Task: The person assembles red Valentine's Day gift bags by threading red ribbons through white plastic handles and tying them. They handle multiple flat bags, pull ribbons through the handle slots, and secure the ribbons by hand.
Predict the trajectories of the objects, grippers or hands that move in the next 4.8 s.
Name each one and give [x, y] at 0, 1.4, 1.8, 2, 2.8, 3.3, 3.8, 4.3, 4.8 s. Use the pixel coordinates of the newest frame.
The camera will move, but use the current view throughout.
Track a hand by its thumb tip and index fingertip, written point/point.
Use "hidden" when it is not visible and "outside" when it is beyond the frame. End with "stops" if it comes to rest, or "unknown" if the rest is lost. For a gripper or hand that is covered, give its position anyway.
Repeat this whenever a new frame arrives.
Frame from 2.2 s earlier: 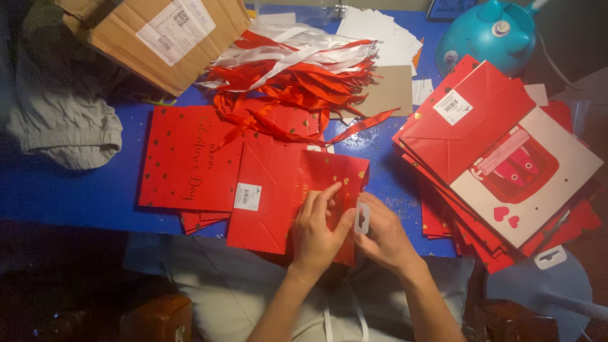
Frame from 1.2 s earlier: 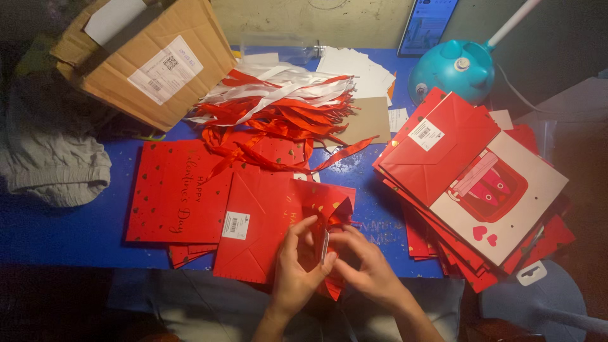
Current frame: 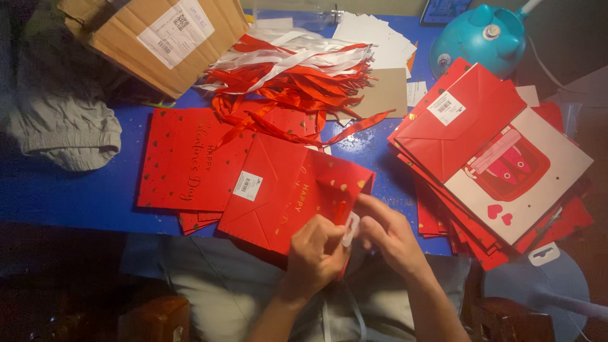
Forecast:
red Valentine's gift bag with gold hearts: [293, 198] [316, 206] [304, 200] [307, 201] [306, 200] [303, 198] stops
red satin ribbon: [359, 125] [359, 125] [359, 125] [363, 132] [362, 184] [359, 173] [445, 293] [422, 223] [370, 231]
left hand: [348, 236]/[340, 229] [326, 220]/[324, 207] [344, 217]/[337, 200] [332, 233]/[325, 206] [342, 208]/[333, 192] [346, 222]/[341, 208] [341, 213]/[339, 199] [350, 226]/[340, 197] [330, 224]/[332, 213]
right hand: [362, 217]/[349, 196] [394, 241]/[383, 238] [350, 198]/[339, 182] [316, 179]/[310, 156] [363, 214]/[358, 200] [376, 196]/[368, 180] [566, 335]/outside [412, 228]/[416, 209] [367, 221]/[381, 188]

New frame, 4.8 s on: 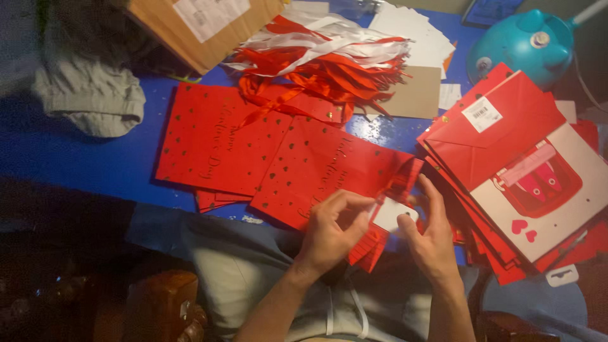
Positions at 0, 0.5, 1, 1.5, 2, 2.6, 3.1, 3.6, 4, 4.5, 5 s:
red Valentine's gift bag with gold hearts: [328, 185] [328, 177] [202, 174] [192, 175] [175, 177] [183, 160] [181, 167] stops
red Valentine's gift bag with gold hearts: [233, 143] [233, 143] [230, 133] [228, 124] [263, 203] [284, 202] [279, 211] [283, 219] [307, 218] [303, 210] [306, 200]
stack of flat red gift bags: [217, 199] [217, 199] [217, 199] [296, 162] [288, 188] [308, 197] [304, 203] [247, 216] stops
red satin ribbon: [378, 233] [307, 245] [237, 256] [278, 241] hidden hidden hidden [377, 230] [371, 230] [362, 231] [353, 232]
left hand: [366, 214]/[370, 203] [337, 307]/[322, 239] [185, 232]/[188, 215] [185, 208]/[187, 187] [180, 199]/[180, 176] [227, 161]/[202, 139] [315, 238]/[297, 197] [354, 278]/[357, 227] [379, 285]/[362, 226] [344, 247]/[344, 225] [345, 229]/[348, 222]
right hand: [402, 216]/[421, 182] [365, 198]/[357, 179] [217, 213]/[219, 193] [247, 201]/[250, 198] [292, 247]/[270, 224] [308, 262]/[289, 238] [337, 238]/[329, 228] [390, 228]/[391, 219] [390, 220]/[391, 215] [388, 226]/[393, 223] [358, 238]/[361, 231]

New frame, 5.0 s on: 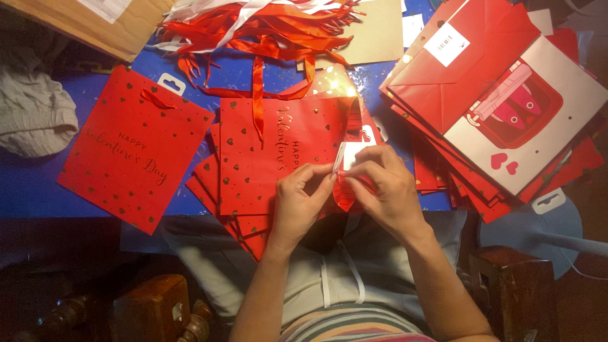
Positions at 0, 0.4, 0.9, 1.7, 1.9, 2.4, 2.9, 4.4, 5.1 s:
red Valentine's gift bag with gold hearts: [287, 157] [290, 160] [290, 158] [283, 150] [285, 152] [290, 154] [286, 155] [289, 168] [289, 171]
red satin ribbon: [342, 175] [339, 175] [335, 176] [317, 164] [307, 169] [285, 181] [269, 193] [336, 191] [338, 195]
left hand: [333, 175]/[335, 166] [337, 178]/[338, 165] [325, 172]/[323, 171] [294, 162]/[297, 159] [267, 164]/[271, 161] [202, 181]/[207, 171] [217, 205]/[221, 192] [339, 152]/[333, 151] [344, 159]/[336, 158]
right hand: [350, 181]/[352, 173] [354, 184]/[352, 172] [359, 179]/[356, 168] [350, 165]/[351, 147] [354, 169]/[356, 153] [357, 177]/[358, 159] [357, 165]/[369, 137] [365, 175]/[364, 155] [359, 165]/[353, 150]

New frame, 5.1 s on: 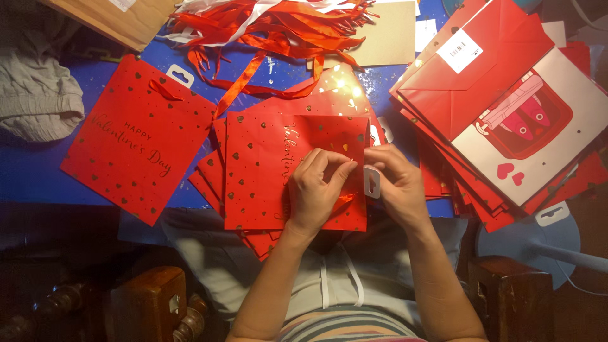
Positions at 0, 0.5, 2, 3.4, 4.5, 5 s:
red Valentine's gift bag with gold hearts: [295, 172] [296, 174] [291, 165] stops
red satin ribbon: [344, 199] [320, 175] [334, 161] [329, 158] stops
left hand: [352, 162]/[343, 161] [332, 192]/[319, 154] [347, 198]/[338, 183] [332, 171]/[322, 170] [331, 172]/[321, 172] [337, 177]/[328, 175]
right hand: [367, 169]/[361, 154] [357, 171]/[360, 157] [367, 198]/[363, 173] [355, 190]/[357, 179] [351, 193]/[356, 175] [354, 189]/[357, 174]

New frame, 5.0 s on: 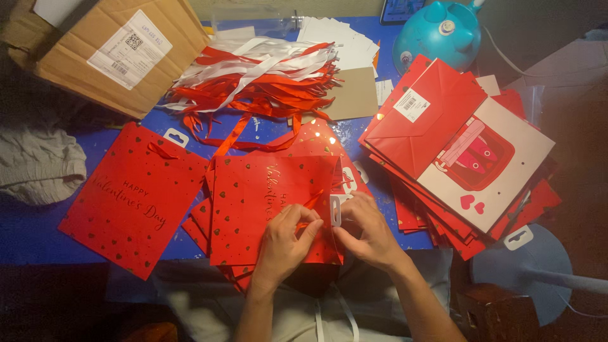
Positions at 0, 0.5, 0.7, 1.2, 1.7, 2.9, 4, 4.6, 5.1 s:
red satin ribbon: [312, 203] [310, 205] [308, 203] [298, 208] [283, 202] [285, 185] [294, 193] [306, 186] [341, 185]
left hand: [319, 221]/[311, 220] [318, 221]/[309, 220] [313, 216]/[304, 216] [298, 215]/[291, 202] [290, 209]/[268, 185] [255, 180]/[267, 178] [264, 188]/[279, 171] [279, 191]/[286, 172] [283, 189]/[288, 170]
right hand: [337, 231]/[338, 217] [336, 232]/[339, 212] [338, 231]/[333, 213] [341, 223]/[337, 204] [338, 222]/[339, 209] [339, 225]/[340, 211] [355, 181]/[353, 177] stops

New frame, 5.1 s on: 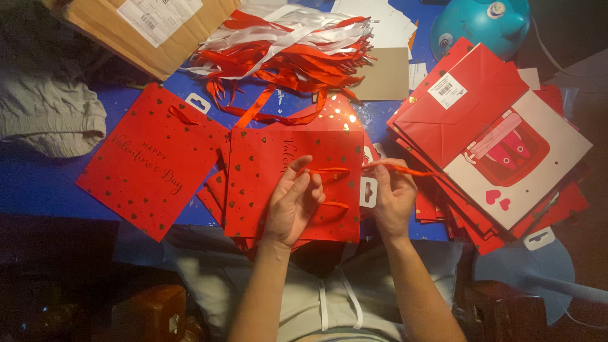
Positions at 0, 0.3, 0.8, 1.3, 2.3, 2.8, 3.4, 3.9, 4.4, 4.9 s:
red Valentine's gift bag with gold hearts: [295, 184] [292, 184] [292, 186] [293, 185] [295, 184] [296, 188] [293, 195] [336, 216] [290, 238] [285, 202]
red satin ribbon: [366, 168] [370, 167] [373, 172] [375, 175] [390, 181] [418, 190] [415, 195] [374, 279] [310, 264] hidden
left hand: [308, 166]/[314, 148] [312, 167]/[316, 147] [323, 174]/[319, 147] [328, 181]/[322, 149] [328, 187]/[326, 157] [373, 232]/[351, 178] [346, 215]/[339, 210] [347, 306]/[352, 298] [281, 298]/[283, 280] outside
right hand: [378, 166]/[374, 162] [355, 181]/[355, 166] [360, 180]/[357, 167] [355, 180]/[354, 168] [362, 175]/[359, 171] [400, 174]/[395, 169] [487, 220]/[474, 206] [330, 254]/[323, 228] [340, 297]/[355, 283] [380, 230]/[410, 192]

